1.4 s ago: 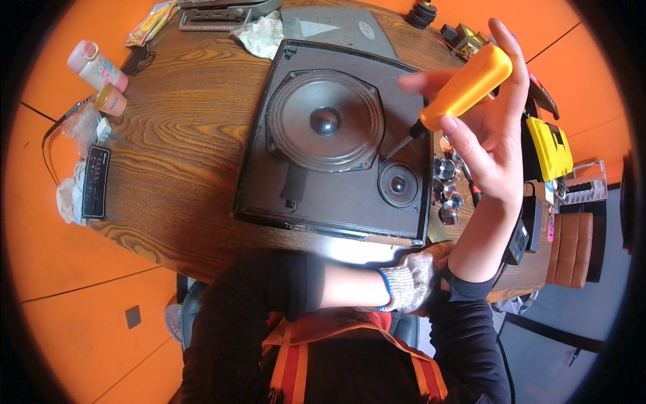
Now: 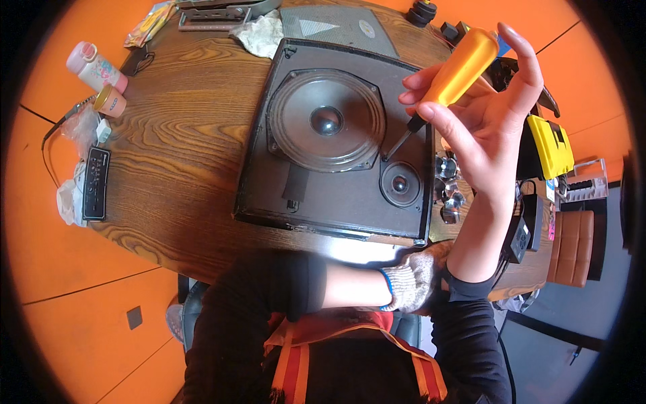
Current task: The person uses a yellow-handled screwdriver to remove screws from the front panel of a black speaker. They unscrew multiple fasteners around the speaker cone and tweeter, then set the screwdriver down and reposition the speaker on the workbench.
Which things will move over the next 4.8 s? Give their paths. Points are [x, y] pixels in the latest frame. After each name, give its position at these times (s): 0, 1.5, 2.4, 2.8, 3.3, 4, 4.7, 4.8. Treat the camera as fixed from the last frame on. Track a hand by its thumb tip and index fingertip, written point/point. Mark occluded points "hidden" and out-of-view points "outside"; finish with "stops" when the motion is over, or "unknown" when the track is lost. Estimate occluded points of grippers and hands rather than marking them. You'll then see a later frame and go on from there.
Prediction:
yellow-handled screwdriver: [451, 83] [456, 94] [447, 82] [444, 81] [444, 86] [556, 151] [507, 157] [513, 162]
small black screw: [385, 159] [384, 159] [384, 158] [385, 159] [383, 160] [370, 165] stops
left hand: [441, 305]/[465, 268] [437, 301]/[460, 274] [443, 302]/[462, 277] [442, 302]/[462, 279] [438, 302]/[460, 279] [434, 312]/[455, 280] stops
right hand: [430, 104]/[491, 23] [439, 129]/[495, 37] [422, 106]/[472, 21] [431, 111]/[473, 25] [421, 118]/[468, 22] [543, 142]/[601, 158] [497, 152]/[543, 162] [506, 155]/[548, 170]

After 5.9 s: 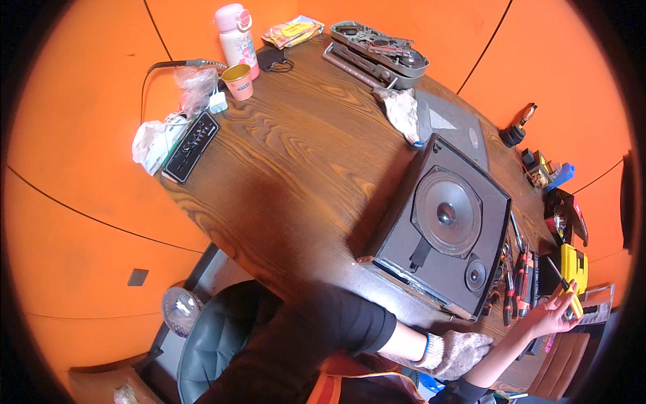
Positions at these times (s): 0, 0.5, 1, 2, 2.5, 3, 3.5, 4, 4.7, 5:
yellow-handled screwdriver: [568, 292] [554, 315] [546, 313] [510, 118] [508, 127] [506, 127] [509, 126] [505, 129] [505, 137] [508, 138]
left hand: [467, 373]/[491, 363] [439, 345]/[475, 333] [437, 359]/[464, 343] [459, 364]/[465, 350] [460, 348]/[454, 354] [460, 347]/[456, 356] [454, 356]/[451, 366] [457, 231]/[462, 220] [362, 110]/[363, 94] [382, 131]/[382, 127]
right hand: [570, 296]/[580, 307] [549, 307]/[561, 317] [547, 312]/[558, 321] [503, 111]/[544, 108] [498, 125]/[536, 116] [499, 126]/[537, 117] [503, 124]/[538, 118] [499, 123]/[529, 124] [505, 130]/[529, 136] [508, 130]/[531, 136]

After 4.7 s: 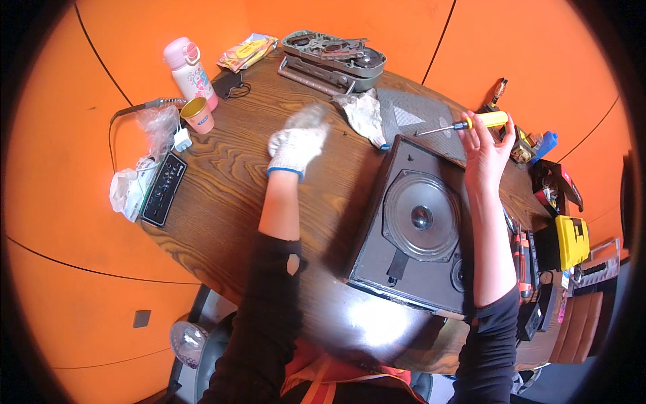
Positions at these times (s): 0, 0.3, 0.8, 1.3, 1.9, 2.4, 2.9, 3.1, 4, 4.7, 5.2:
yellow-handled screwdriver: [476, 121] [480, 121] [478, 122] [478, 121] [474, 122] [485, 119] [482, 117] [479, 116] [484, 116] [487, 119] [577, 131]
small black screw: [415, 135] [418, 132] [419, 129] [414, 127] hidden hidden hidden hidden [402, 116] [395, 115] [493, 103]
left hand: [323, 121]/[322, 105] [348, 138]/[348, 134] [386, 126]/[384, 124] [391, 127]/[400, 107] [411, 135]/[420, 118] [398, 111]/[405, 109] [381, 100]/[399, 110] [379, 100]/[398, 111] [384, 99]/[401, 109] [375, 91]/[399, 105] [477, 237]/[490, 217]
right hand: [474, 115]/[502, 114] [478, 114]/[505, 115] [480, 115]/[507, 118] [478, 114]/[505, 116] [472, 115]/[501, 117] [486, 112]/[512, 120] [483, 110]/[511, 115] [479, 110]/[509, 112] [479, 111]/[519, 110] [471, 117]/[532, 112] [569, 130]/[602, 145]

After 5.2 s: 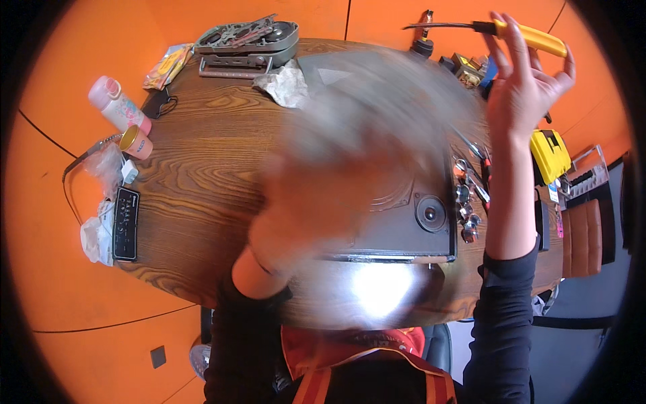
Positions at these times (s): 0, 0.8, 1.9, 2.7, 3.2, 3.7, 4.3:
yellow-handled screwdriver: [517, 34] [461, 65] hidden [457, 87] stops
small black screw: [406, 27] [404, 124] hidden [395, 133] stops
left hand: [404, 167]/[425, 141] [445, 312]/[455, 304] [456, 333]/[463, 327] [468, 317]/[476, 310] stops
right hand: [506, 34]/[552, 44] [440, 75]/[487, 34] unknown

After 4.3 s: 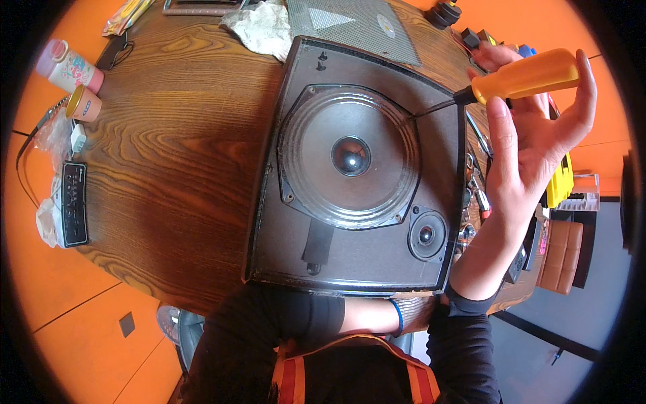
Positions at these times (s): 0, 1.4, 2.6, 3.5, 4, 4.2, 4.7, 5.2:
left hand: [433, 316]/[445, 310] [423, 318]/[434, 309] [429, 316]/[441, 306] [422, 317]/[431, 308] unknown
right hand: [489, 88]/[576, 64] [499, 83]/[580, 69] [477, 87]/[570, 61] [495, 81]/[577, 68] [494, 78]/[563, 56] [497, 84]/[561, 56] [499, 86]/[562, 53] [486, 81]/[557, 56]

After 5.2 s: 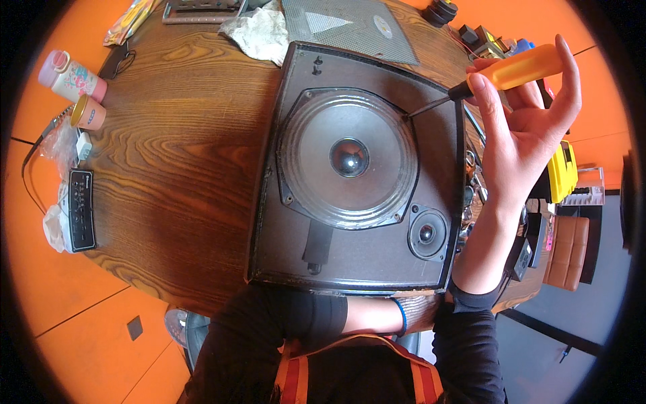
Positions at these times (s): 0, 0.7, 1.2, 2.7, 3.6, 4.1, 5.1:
yellow-handled screwdriver: [503, 75] [503, 82] [500, 76] [454, 40] [520, 184] [513, 184] [519, 218]
small black screw: [318, 61] [318, 61] [318, 61] [318, 61] hidden hidden [429, 197]
left hand: [429, 316]/[439, 307] [430, 315]/[438, 307] [429, 315]/[434, 307] [429, 298]/[431, 290] [320, 56]/[335, 28] [312, 52]/[326, 44] [399, 201]/[432, 178]
right hand: [481, 77]/[551, 46] [478, 79]/[562, 49] [466, 91]/[550, 41] [425, 60]/outside [527, 187]/[544, 192] [520, 187]/[539, 189] [524, 227]/[554, 214]

